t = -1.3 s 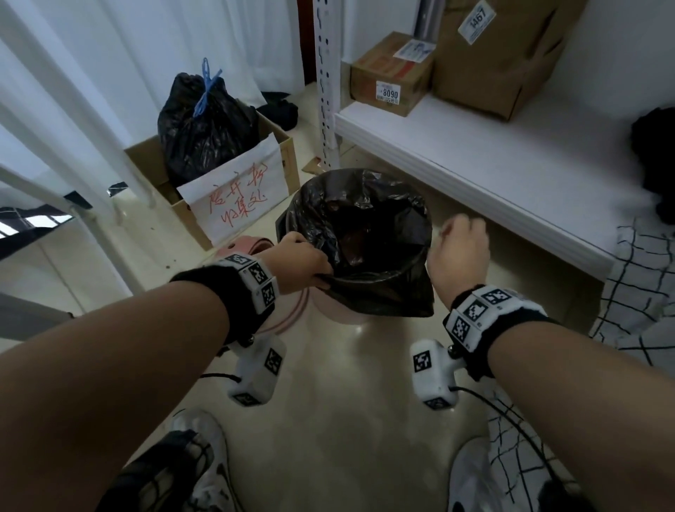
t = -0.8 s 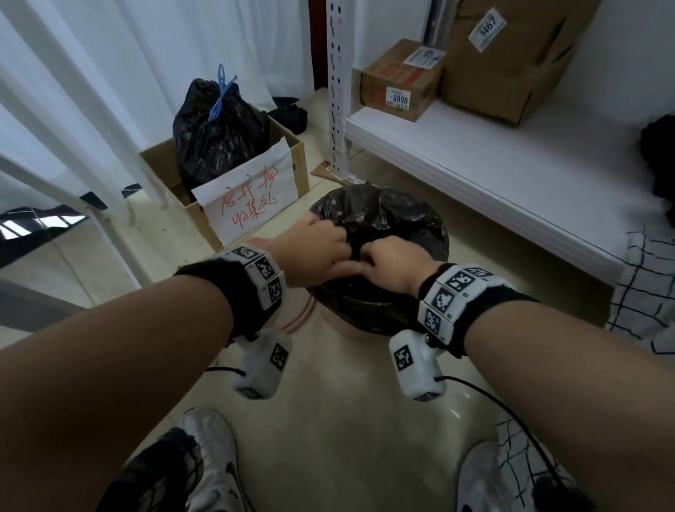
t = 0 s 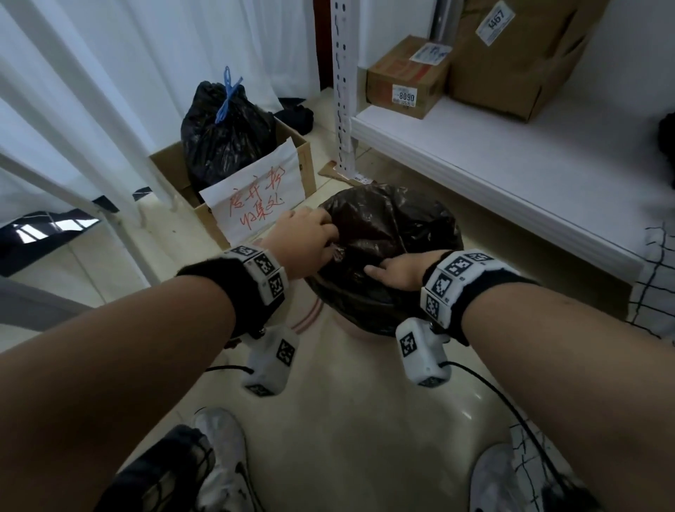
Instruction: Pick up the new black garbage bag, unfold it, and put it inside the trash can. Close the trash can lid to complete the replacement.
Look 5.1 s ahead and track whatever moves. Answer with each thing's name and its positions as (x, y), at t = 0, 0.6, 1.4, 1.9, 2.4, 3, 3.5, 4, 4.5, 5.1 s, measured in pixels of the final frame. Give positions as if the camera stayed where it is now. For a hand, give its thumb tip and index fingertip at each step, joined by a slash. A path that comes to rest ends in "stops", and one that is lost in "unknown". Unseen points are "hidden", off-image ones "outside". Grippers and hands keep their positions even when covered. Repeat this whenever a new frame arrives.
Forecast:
pink bear-face trash can lid: (290, 299) (290, 299) (271, 283) (243, 281) (201, 172) (399, 221) (382, 241) (389, 230) stops
left hand: (338, 246)/(339, 234) (322, 248)/(314, 250) (264, 288)/(250, 248) (226, 239)/(234, 229) (179, 114)/(192, 98) (356, 170)/(382, 120) (317, 217)/(323, 188) (326, 207)/(329, 176) (327, 233)/(327, 214) (328, 231)/(328, 215)
right hand: (362, 268)/(379, 271) (357, 289)/(354, 297) (302, 228)/(300, 232) (294, 242)/(290, 232) (319, 188)/(331, 147) (454, 192)/(456, 181) (444, 214)/(441, 189) (442, 242)/(456, 197) (441, 248)/(446, 236) (444, 240)/(446, 228)

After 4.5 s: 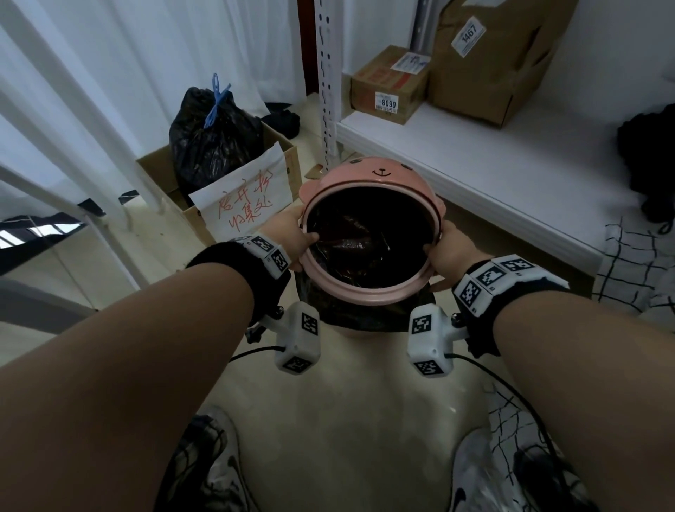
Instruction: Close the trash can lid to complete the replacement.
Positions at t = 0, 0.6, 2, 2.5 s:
pink bear-face trash can lid: (371, 230) (371, 228) (364, 245) (361, 243)
left hand: (315, 232)/(315, 215) (317, 230)/(316, 215) (318, 190)/(320, 197) (323, 193)/(320, 176)
right hand: (423, 245)/(427, 234) (425, 237)/(427, 227) (393, 194)/(401, 221) (362, 298)/(343, 187)

